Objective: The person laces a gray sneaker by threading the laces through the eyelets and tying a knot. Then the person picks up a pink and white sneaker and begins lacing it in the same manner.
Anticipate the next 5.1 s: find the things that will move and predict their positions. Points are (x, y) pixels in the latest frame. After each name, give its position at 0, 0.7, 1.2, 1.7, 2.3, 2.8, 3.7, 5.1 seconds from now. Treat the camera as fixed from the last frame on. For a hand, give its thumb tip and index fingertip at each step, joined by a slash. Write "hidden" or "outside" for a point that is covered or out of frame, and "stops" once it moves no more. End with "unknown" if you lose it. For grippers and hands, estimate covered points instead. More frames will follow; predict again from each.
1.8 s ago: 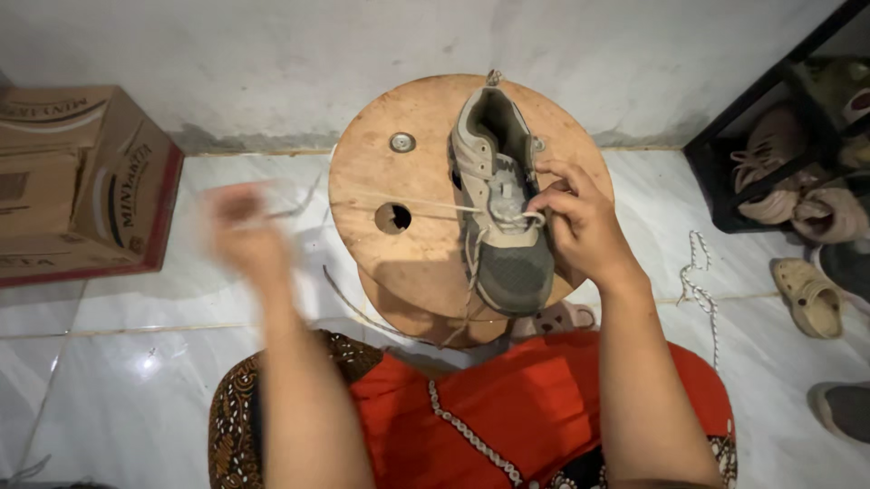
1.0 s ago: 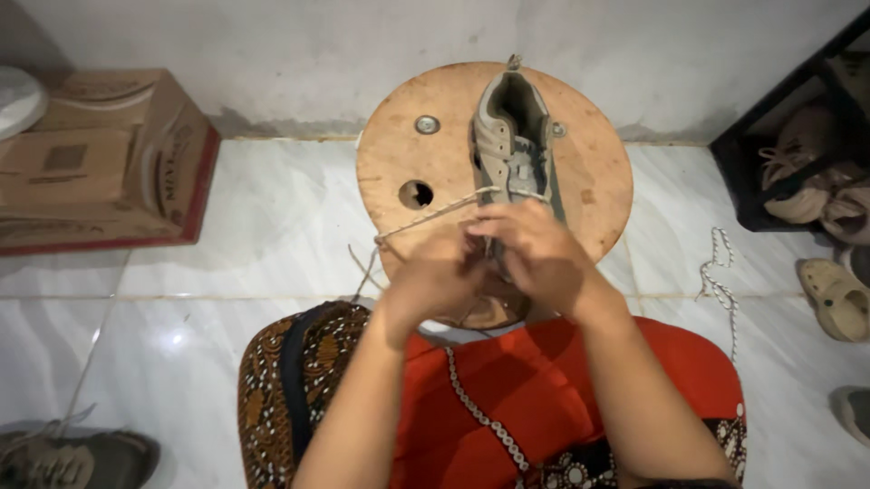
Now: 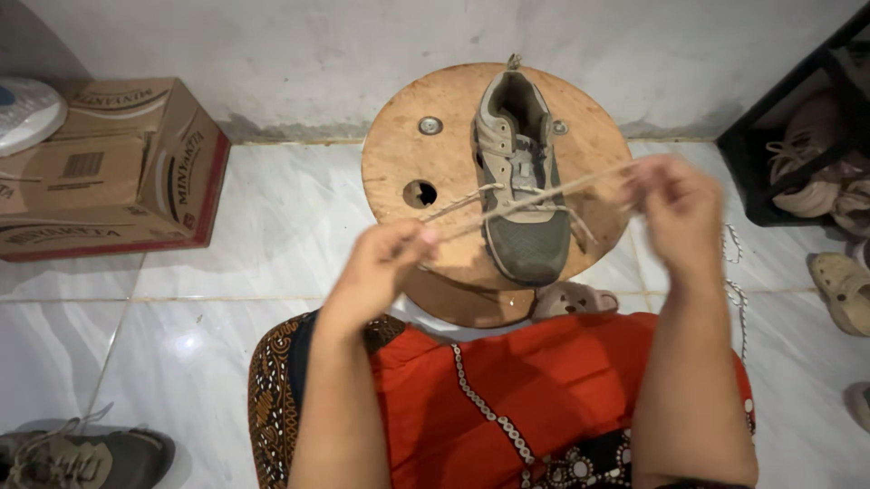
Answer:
beige shoelace: (510, 206) (493, 192) (520, 223) (546, 193) (547, 193) (531, 189) (517, 186) (488, 191)
left hand: (436, 232)/(437, 255) (368, 185)/(385, 181) (535, 175)/(534, 169) (538, 171)/(548, 167) (543, 176)/(547, 174) (499, 168)/(503, 153) (487, 191)/(484, 179) (583, 200)/(594, 178)
right hand: (636, 178)/(619, 179) (542, 255)/(528, 239) (553, 181)/(556, 172) (568, 178)/(562, 171) (566, 176)/(558, 167) (805, 198)/(825, 190) (580, 189)/(584, 173) (606, 178)/(585, 195)

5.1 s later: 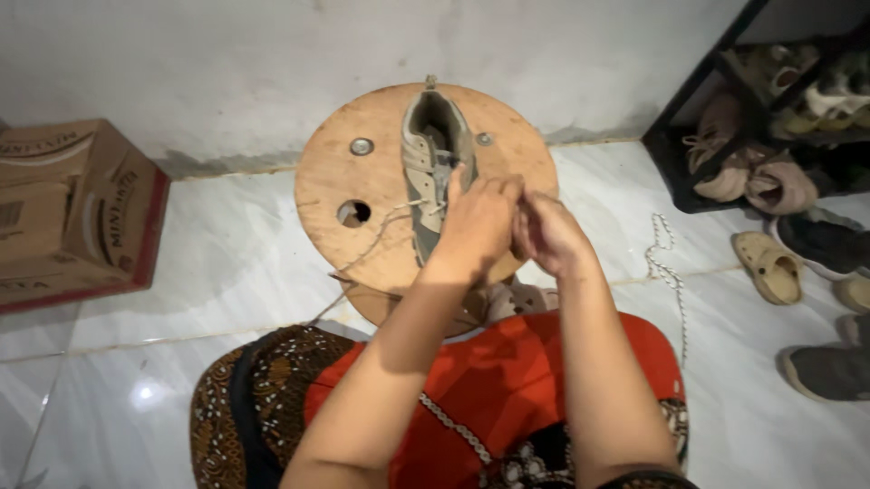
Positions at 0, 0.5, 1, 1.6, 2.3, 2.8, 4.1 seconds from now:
beige shoelace: (424, 208) (445, 206) (468, 210) (465, 202) (438, 208) (437, 211) (428, 201)
left hand: (509, 206)/(516, 185) (595, 208)/(596, 171) (542, 292)/(553, 293) (444, 192)/(427, 185) (417, 197)/(418, 190) (418, 197)/(421, 187) (349, 193)/(344, 190)
right hand: (532, 183)/(516, 201) (672, 166)/(659, 161) (799, 206)/(788, 195) (553, 187)/(544, 173) (441, 198)/(445, 189) (438, 195)/(438, 188) (441, 224)/(461, 171)

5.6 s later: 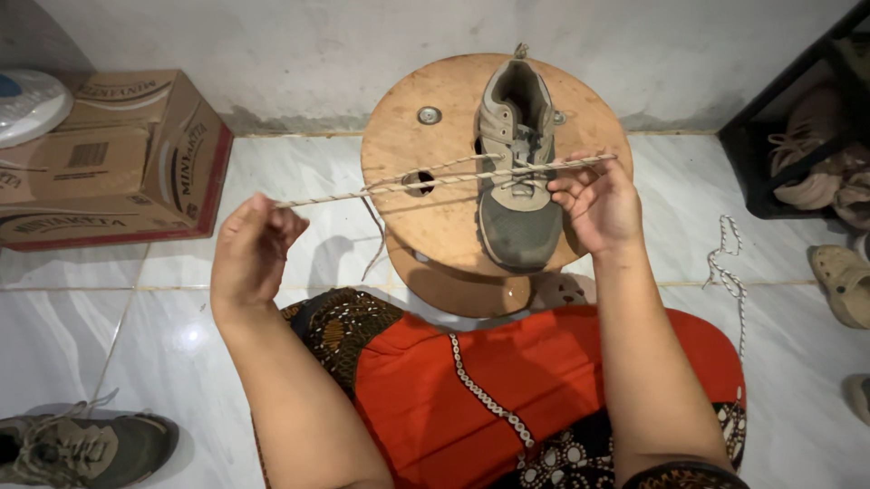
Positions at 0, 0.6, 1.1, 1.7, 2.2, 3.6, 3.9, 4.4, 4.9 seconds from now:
beige shoelace: (469, 177) (491, 175) (528, 156) (451, 176) (452, 176) (495, 172) (494, 173) (490, 176) (446, 177)
left hand: (260, 195)/(276, 216) (332, 162)/(338, 150) (517, 141)/(526, 135) (517, 156)/(519, 156) (521, 157)/(520, 152) (437, 144)/(430, 148) (432, 167)/(418, 145) (438, 188)/(424, 170) (525, 181)/(529, 164)
right hand: (609, 155)/(578, 159) (546, 180)/(545, 157) (546, 148)/(550, 139) (550, 150)/(548, 141) (551, 152)/(549, 143) (538, 160)/(535, 148) (530, 166)/(529, 152) (522, 167)/(523, 157) (532, 163)/(529, 161)

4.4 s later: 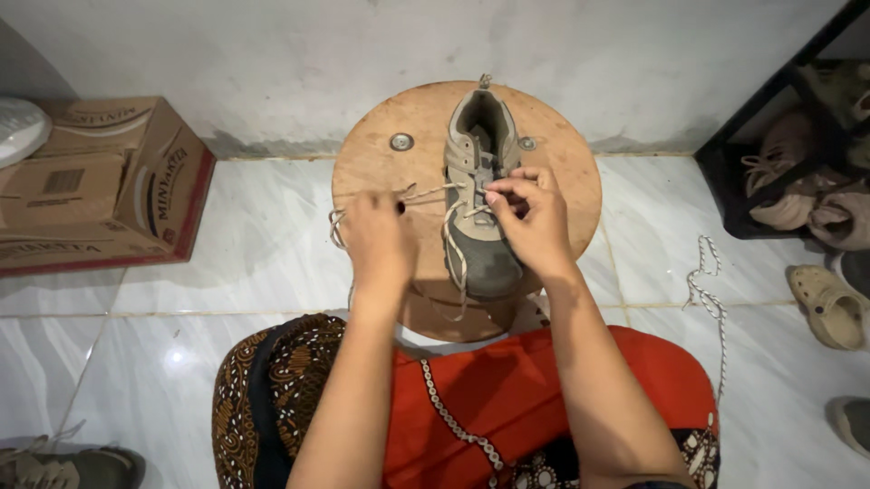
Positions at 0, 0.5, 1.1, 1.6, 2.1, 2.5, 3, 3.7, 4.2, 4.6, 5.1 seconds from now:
gray sneaker: (484, 193) (484, 189) (476, 188) (483, 188) (477, 187) (486, 180) (466, 180) (481, 182) (468, 178) (468, 181) (471, 187)
beige shoelace: (459, 204) (414, 206) (452, 209) (412, 214) (461, 200) (510, 194) (456, 198) (482, 223) (464, 198) (467, 200) (461, 213)
left hand: (408, 216)/(394, 198) (490, 212)/(494, 196) (548, 240)/(545, 236) (478, 203)/(482, 168) (630, 238)/(626, 229) (494, 184)/(497, 171) (517, 219)/(518, 189) (473, 219)/(487, 206) (464, 192)/(440, 172) (443, 182)/(426, 173) (480, 165)/(476, 140)
right hand: (491, 195)/(491, 186) (501, 191)/(499, 189) (525, 170)/(514, 194) (543, 179)/(535, 186) (509, 193)/(503, 180) (523, 197)/(537, 161) (515, 186)/(499, 180) (488, 177)/(481, 173) (469, 186)/(472, 185) (528, 181)/(535, 182) (498, 169)/(493, 167)

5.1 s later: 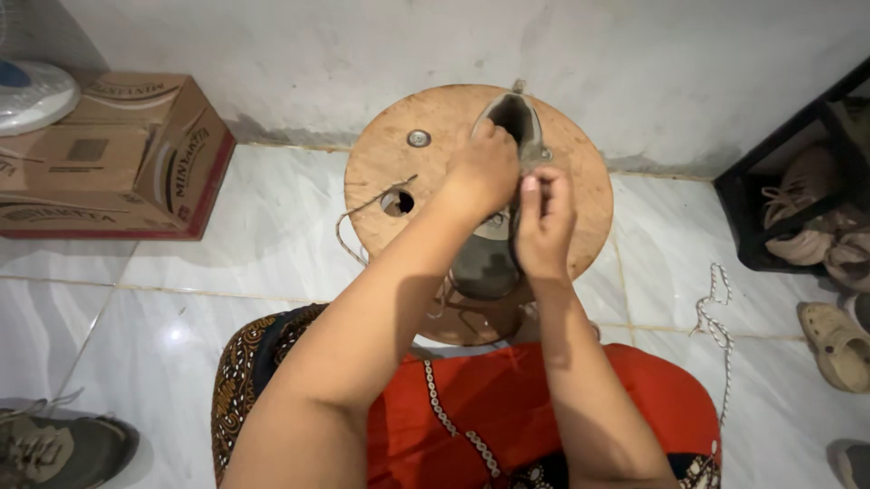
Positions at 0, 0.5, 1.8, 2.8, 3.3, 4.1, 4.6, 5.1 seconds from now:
gray sneaker: (498, 193) (495, 193) (497, 194) (506, 189) (488, 182) (495, 175) (499, 183) (497, 184)
beige shoelace: (492, 220) (492, 220) (489, 212) (474, 198) (481, 210) (462, 234) (466, 224) (467, 223)
left hand: (508, 172)/(506, 146) (486, 170)/(494, 162) (482, 185)/(469, 158) (132, 260)/(138, 225) (473, 163)/(470, 150) (469, 174)/(465, 175) (473, 178)/(478, 176) (477, 183)/(479, 178)
right hand: (528, 177)/(524, 174) (533, 190)/(531, 186) (510, 190)/(512, 182) (529, 146)/(543, 119) (577, 178)/(573, 168) (497, 169)/(490, 162) (483, 171)/(482, 166) (480, 181)/(480, 175)

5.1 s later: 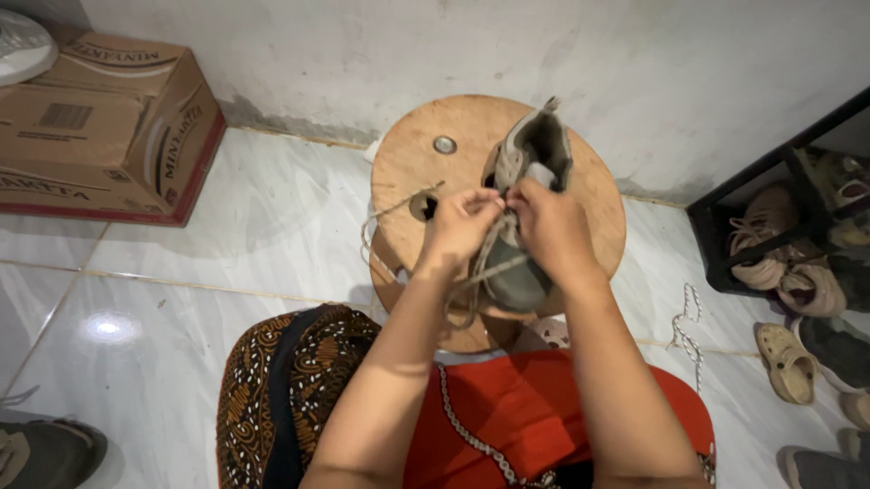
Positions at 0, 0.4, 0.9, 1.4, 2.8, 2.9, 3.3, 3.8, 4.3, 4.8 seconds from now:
gray sneaker: (525, 206) (524, 229) (538, 233) (541, 231) (541, 230) (543, 230) (540, 231) (540, 233) stops
beige shoelace: (492, 242) (495, 258) (495, 229) (531, 237) (574, 256) stops
left hand: (500, 203)/(502, 198) (493, 208)/(492, 212) (255, 190)/(230, 179) (437, 191)/(441, 188) (505, 222)/(523, 206) (527, 224)/(541, 216) (523, 225)/(526, 220) (529, 224)/(534, 221) (539, 209)/(542, 206) (520, 236)/(516, 212)
right hand: (515, 203)/(515, 198) (530, 216)/(533, 208) (601, 219)/(585, 209) (568, 232)/(562, 211) (567, 242)/(557, 217) (567, 243)/(560, 220) (565, 241)/(566, 226) (561, 239)/(565, 231) (562, 243)/(564, 237) (557, 244)/(556, 233)

